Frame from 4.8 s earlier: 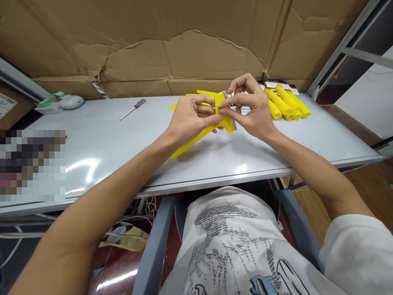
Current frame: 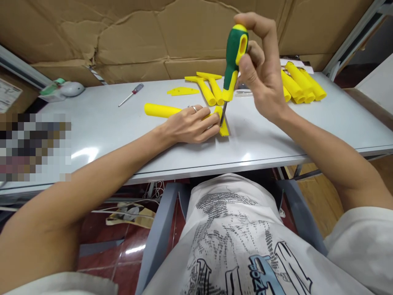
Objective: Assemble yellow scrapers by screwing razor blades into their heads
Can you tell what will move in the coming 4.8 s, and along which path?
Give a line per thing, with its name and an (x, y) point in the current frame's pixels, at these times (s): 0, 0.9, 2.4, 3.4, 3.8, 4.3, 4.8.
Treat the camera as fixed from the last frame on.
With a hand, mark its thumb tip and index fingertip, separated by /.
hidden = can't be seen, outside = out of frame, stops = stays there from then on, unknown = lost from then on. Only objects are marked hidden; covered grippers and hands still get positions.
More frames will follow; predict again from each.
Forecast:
yellow scraper with razor blade: (187, 115) (187, 114) (189, 115) (183, 99) (181, 103) (195, 112) (204, 125)
green and yellow screwdriver: (231, 77) (236, 79) (224, 75) (245, 103) (242, 107) (266, 72) (256, 108)
left hand: (215, 123)/(210, 128) (216, 128)/(212, 127) (218, 127)/(213, 126) (205, 109)/(213, 109) (206, 112)/(210, 113) (215, 119)/(227, 122) (218, 126)/(229, 128)
right hand: (228, 63)/(238, 23) (233, 45)/(253, 15) (228, 68)/(226, 32) (214, 90)/(231, 97) (212, 98)/(230, 99) (245, 43)/(249, 32) (243, 105)/(235, 92)

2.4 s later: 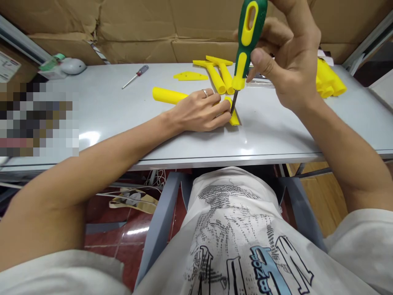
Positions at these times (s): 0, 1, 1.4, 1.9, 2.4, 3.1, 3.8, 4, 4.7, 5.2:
yellow scraper with razor blade: (196, 102) (192, 84) (189, 88) (204, 99) (211, 114) (213, 113) (211, 114) (212, 113) (213, 111) (213, 110)
green and yellow screwdriver: (244, 56) (261, 91) (256, 95) (286, 58) (266, 100) (265, 105) (266, 102) (267, 100) (254, 79) (252, 83)
left hand: (226, 118)/(220, 117) (214, 97)/(223, 97) (215, 100)/(218, 103) (224, 109)/(237, 112) (226, 117)/(236, 120) (230, 117)/(239, 106) (213, 76)/(205, 83) (227, 111)/(228, 104) (228, 117)/(233, 115) (228, 117)/(233, 116)
right hand: (252, 44)/(251, 1) (230, 72)/(245, 85) (227, 82)/(243, 86) (267, 20)/(271, 9) (253, 97)/(245, 81) (243, 92)/(243, 91) (245, 97)/(247, 86) (254, 99)/(245, 82) (247, 86)/(258, 17) (250, 91)/(255, 25)

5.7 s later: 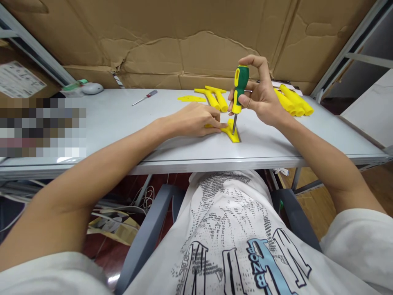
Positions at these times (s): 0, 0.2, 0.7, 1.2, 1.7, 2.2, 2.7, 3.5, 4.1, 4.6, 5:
green and yellow screwdriver: (239, 99) (239, 100) (239, 99) (242, 98) (245, 91) (240, 97) (239, 97) (239, 97) (237, 98) (241, 98) (241, 98)
right hand: (237, 105)/(238, 66) (237, 106)/(238, 66) (241, 107)/(238, 67) (221, 98)/(246, 70) (241, 80)/(245, 52) (235, 92)/(239, 62) (235, 93)/(236, 60) (236, 97)/(238, 61) (234, 106)/(233, 62) (223, 105)/(247, 69) (222, 101)/(248, 71)

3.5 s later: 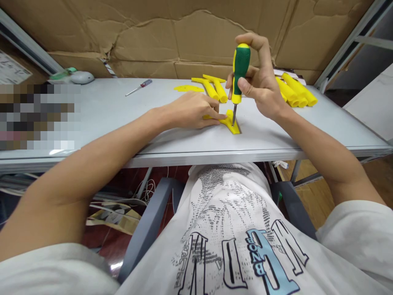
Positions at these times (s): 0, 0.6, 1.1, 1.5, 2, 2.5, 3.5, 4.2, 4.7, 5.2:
right hand: (235, 83)/(238, 42) (234, 93)/(233, 43) (221, 93)/(248, 52) (221, 88)/(249, 54) (228, 77)/(229, 34) (226, 84)/(229, 39) (234, 83)/(230, 41) (234, 93)/(228, 42) (226, 88)/(246, 50) unknown

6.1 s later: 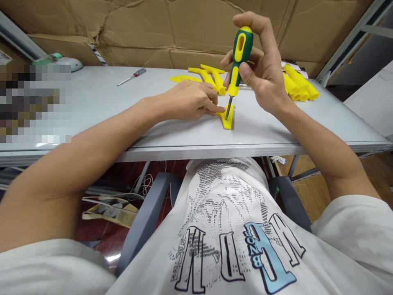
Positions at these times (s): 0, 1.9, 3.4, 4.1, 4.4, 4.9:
yellow scraper with razor blade: (200, 105) (203, 92) (203, 93) (205, 115) stops
green and yellow screwdriver: (236, 73) (257, 97) (262, 93) (258, 99) (255, 103) (255, 105)
left hand: (217, 110)/(224, 115) (222, 104)/(224, 84) (223, 107)/(221, 99) (203, 94)/(204, 92) (208, 102)/(213, 104) (209, 101)/(205, 105)
right hand: (232, 70)/(234, 21) (229, 91)/(243, 91) (242, 93)/(237, 86) (247, 102)/(232, 95) (244, 105)/(233, 96) (243, 107)/(234, 97)

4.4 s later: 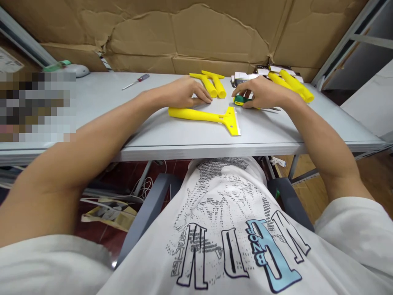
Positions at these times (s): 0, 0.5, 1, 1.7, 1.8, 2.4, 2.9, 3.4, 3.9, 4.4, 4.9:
yellow scraper with razor blade: (205, 116) (205, 116) (205, 116) (205, 116) (205, 116) (210, 117) (210, 117) (210, 119) (210, 118) (206, 111) (201, 103)
green and yellow screwdriver: (254, 105) (254, 106) (243, 103) stops
small metal screw: hidden hidden (205, 102) (223, 92) (223, 92) (229, 113) (229, 114) (231, 116) (229, 115) hidden hidden
left hand: (209, 105)/(214, 107) (210, 103)/(207, 107) (208, 101)/(204, 104) (228, 90)/(225, 92) (226, 92)/(225, 92) (214, 108)/(222, 117) (212, 109)/(221, 118) (214, 112)/(222, 119) (216, 111)/(219, 119) (220, 98)/(205, 110) (210, 91)/(219, 87)
right hand: (243, 108)/(233, 99) (243, 110)/(234, 100) (232, 98)/(232, 89) (213, 100)/(226, 89) (215, 100)/(225, 90) (230, 114)/(231, 113) (231, 113)/(231, 115) (231, 119)/(233, 118) (230, 120)/(231, 116) (226, 126)/(229, 119) (223, 118)/(225, 107)

